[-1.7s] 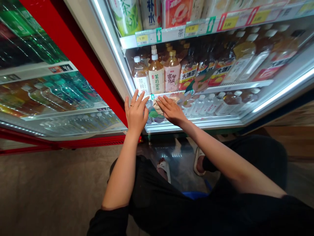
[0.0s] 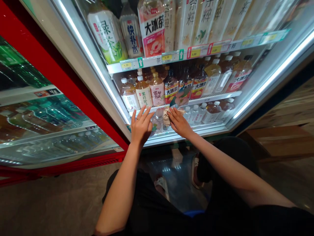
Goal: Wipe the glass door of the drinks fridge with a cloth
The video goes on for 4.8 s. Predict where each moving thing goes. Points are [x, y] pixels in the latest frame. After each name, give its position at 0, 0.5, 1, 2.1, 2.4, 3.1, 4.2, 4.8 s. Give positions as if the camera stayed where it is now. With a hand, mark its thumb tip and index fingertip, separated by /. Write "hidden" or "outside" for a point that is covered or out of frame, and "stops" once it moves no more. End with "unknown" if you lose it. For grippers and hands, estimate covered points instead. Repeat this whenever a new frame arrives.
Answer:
beige cloth: [167, 117] [173, 116] [176, 114] [193, 108] [199, 107] [203, 110] [216, 106] [224, 104]
left hand: [147, 121]/[155, 113] [156, 120]/[165, 113] [162, 118]/[171, 110] [179, 113]/[192, 106] [182, 114]/[194, 107] [187, 115]/[200, 110] [204, 119]/[219, 101] [216, 114]/[232, 98]
right hand: [171, 122]/[166, 111] [177, 121]/[171, 111] [181, 119]/[174, 110] [197, 112]/[193, 102] [200, 112]/[200, 99] [205, 115]/[204, 103] [212, 111]/[225, 97] [220, 108]/[236, 95]

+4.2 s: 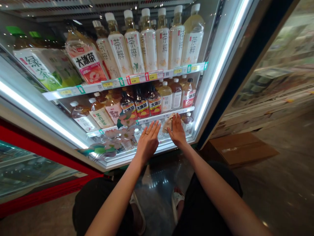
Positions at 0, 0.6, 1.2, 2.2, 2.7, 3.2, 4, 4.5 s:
beige cloth: [169, 123] [175, 121] [181, 120] [192, 115] [196, 115] [200, 114] [200, 115] [203, 113]
left hand: [154, 138]/[161, 122] [163, 133]/[170, 118] [170, 131]/[176, 118] [173, 131]/[181, 120] [186, 126]/[193, 124] [192, 120]/[201, 121] [192, 120]/[202, 121] [196, 118]/[204, 120]
right hand: [168, 127]/[174, 115] [174, 124]/[182, 113] [177, 123]/[186, 112] [189, 116]/[200, 109] [196, 119]/[197, 108] [212, 111]/[201, 108] [228, 113]/[223, 107] [218, 116]/[220, 106]

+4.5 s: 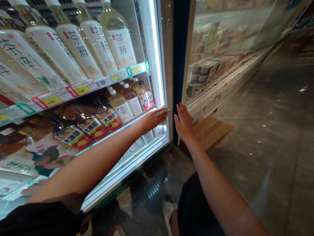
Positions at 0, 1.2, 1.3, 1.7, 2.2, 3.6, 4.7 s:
beige cloth: [163, 115] [172, 116] [171, 117] [170, 119] [168, 118] [158, 122] [152, 126]
left hand: [159, 121]/[167, 120] [167, 122]/[176, 118] [167, 123]/[175, 119] [167, 125]/[173, 120] [164, 125]/[173, 119] [155, 129]/[162, 123] [151, 136]/[156, 126]
right hand: [175, 114]/[175, 103] [182, 117]/[181, 106] [181, 117]/[180, 107] [178, 118]/[178, 107] [176, 118]/[174, 107] [170, 121]/[170, 110] [165, 129]/[163, 116]

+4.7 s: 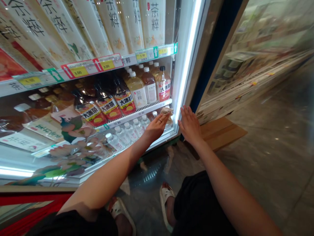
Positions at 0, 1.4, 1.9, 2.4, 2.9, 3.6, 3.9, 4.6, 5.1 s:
beige cloth: [166, 116] [157, 121] [154, 123] [151, 121] [143, 126] [140, 129] [136, 127] [136, 129] [132, 132]
left hand: [163, 125]/[169, 117] [149, 131]/[161, 121] [146, 131]/[158, 121] [144, 133]/[156, 121] [136, 137]/[147, 126] [134, 140]/[145, 129] [130, 139]/[140, 128] [131, 141]/[141, 131] [126, 145]/[135, 133]
right hand: [179, 121]/[180, 107] [178, 121]/[178, 107] [176, 121]/[177, 107] [170, 127]/[168, 111] [164, 132]/[159, 118] [159, 133]/[154, 119] [159, 134]/[153, 120] [155, 136]/[148, 122] [153, 137]/[146, 123]

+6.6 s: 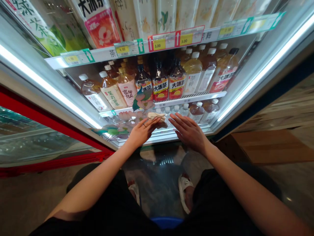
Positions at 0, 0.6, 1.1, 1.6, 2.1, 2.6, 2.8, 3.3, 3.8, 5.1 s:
beige cloth: [156, 119] [150, 123] [147, 124] [140, 123] [138, 123] [134, 122] [130, 122] [129, 126] [125, 126] [116, 127]
left hand: [149, 130]/[159, 122] [143, 133]/[154, 128] [139, 133]/[151, 126] [133, 134]/[144, 124] [133, 134]/[144, 124] [129, 133]/[138, 124] [127, 134]/[134, 123] [126, 138]/[132, 126] [123, 139]/[128, 126] [116, 139]/[120, 126]
right hand: [177, 129]/[167, 118] [170, 130]/[159, 121] [164, 131]/[153, 124] [160, 130]/[147, 124] [155, 130]/[141, 125] [156, 130]/[142, 125] [156, 129]/[142, 124] [153, 129]/[138, 124] [152, 130]/[137, 125] [146, 132]/[131, 128]

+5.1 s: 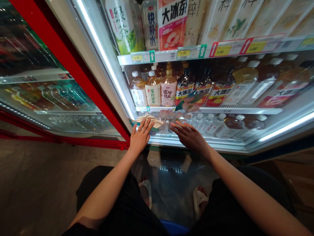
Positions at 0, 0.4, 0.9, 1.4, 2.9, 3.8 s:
beige cloth: [150, 122] [150, 123] [153, 120] [148, 122] [125, 120] [135, 123]
left hand: [147, 133]/[153, 122] [147, 134]/[154, 122] [149, 131]/[157, 119] [144, 132]/[151, 120] [135, 130]/[123, 118] [144, 135]/[135, 120]
right hand: [180, 133]/[170, 126] [178, 133]/[168, 126] [176, 133]/[165, 127] [167, 131]/[155, 126] [159, 132]/[146, 128] [162, 132]/[149, 127]

